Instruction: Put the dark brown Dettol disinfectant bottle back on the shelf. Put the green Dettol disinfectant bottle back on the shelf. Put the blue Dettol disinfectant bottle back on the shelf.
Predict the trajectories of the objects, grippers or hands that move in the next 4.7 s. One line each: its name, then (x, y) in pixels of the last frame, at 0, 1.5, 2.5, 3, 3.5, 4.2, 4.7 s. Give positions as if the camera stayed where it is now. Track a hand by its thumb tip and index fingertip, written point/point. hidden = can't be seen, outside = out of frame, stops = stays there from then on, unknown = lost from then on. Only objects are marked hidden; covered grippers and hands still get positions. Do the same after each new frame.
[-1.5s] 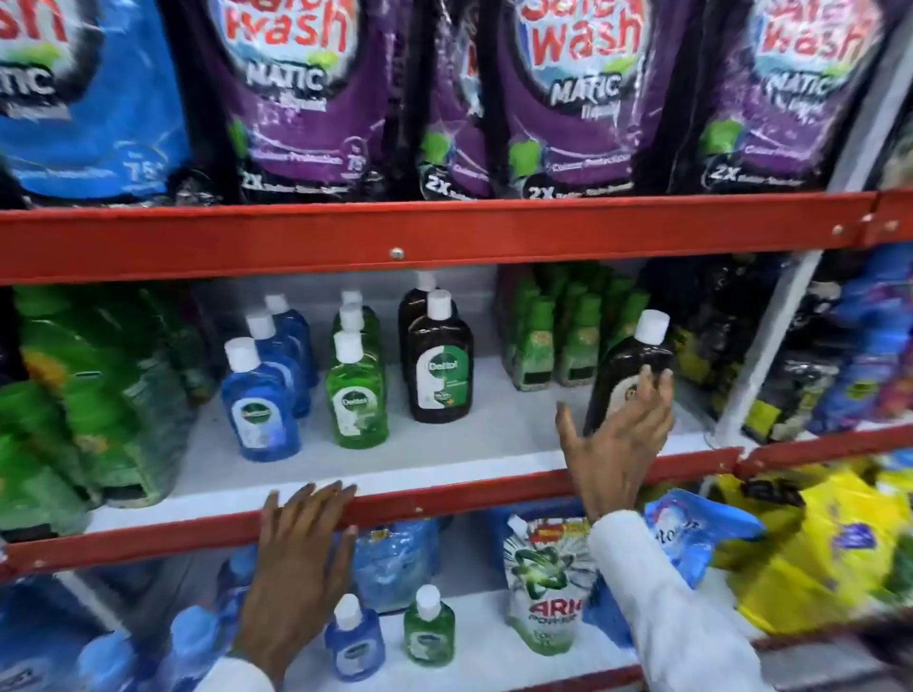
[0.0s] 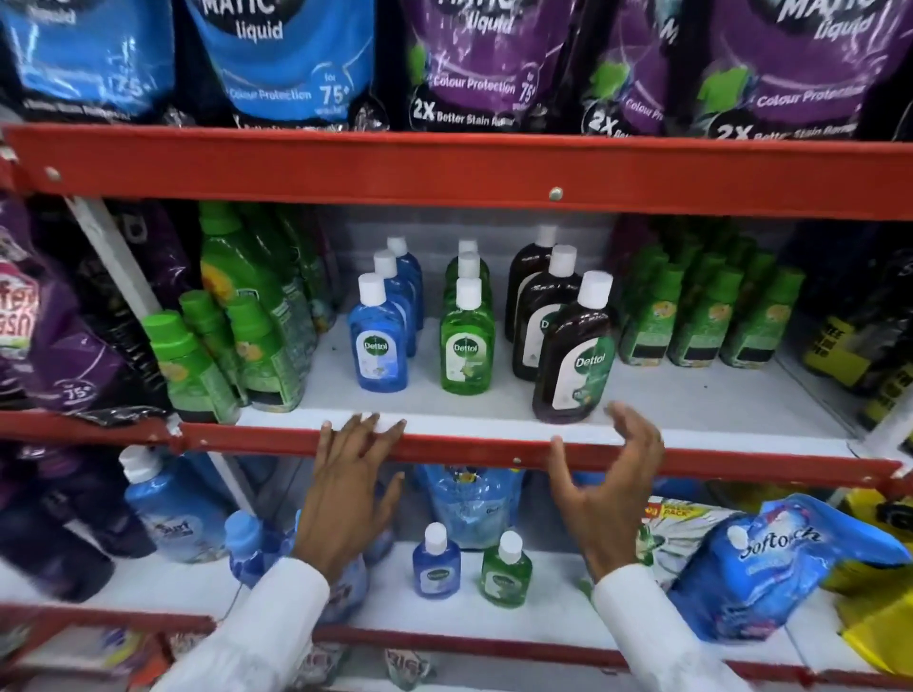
green Dettol bottle: (505, 574) (430, 374) (441, 364) stops
blue Dettol bottle: (437, 566) (437, 566) (437, 566) (420, 554) (340, 367) (347, 366) (370, 367)
left hand: (400, 475)/(402, 421) (360, 483)/(374, 425) (320, 485)/(330, 425) (304, 481)/(319, 423) (282, 481)/(298, 426) (315, 406)/(302, 368) (345, 393)/(343, 373)
right hand: (558, 436)/(607, 407) (424, 365)/(440, 333) (445, 553)/(441, 508) (410, 562)/(421, 526) (327, 353)/(347, 328) (349, 380)/(373, 354) (383, 392)/(396, 379)

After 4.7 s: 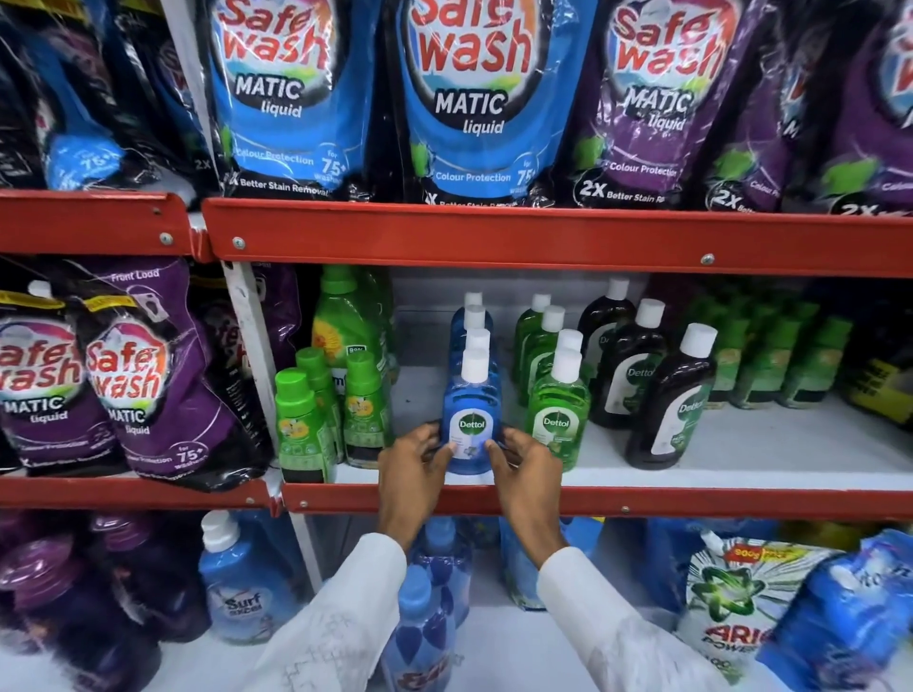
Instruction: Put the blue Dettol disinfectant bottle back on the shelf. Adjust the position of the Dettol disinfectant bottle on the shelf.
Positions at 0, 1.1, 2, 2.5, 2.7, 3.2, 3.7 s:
left hand: (452, 446)/(446, 426) (548, 469)/(531, 435) (554, 449)/(545, 431) (663, 453)/(634, 425) (657, 442)/(632, 431) (633, 445)/(622, 420) (637, 443)/(619, 419)
right hand: (492, 444)/(499, 431) (579, 450)/(597, 425) (594, 441)/(587, 421) (696, 448)/(705, 403) (694, 447)/(681, 410) (674, 447)/(673, 419) (675, 453)/(677, 418)

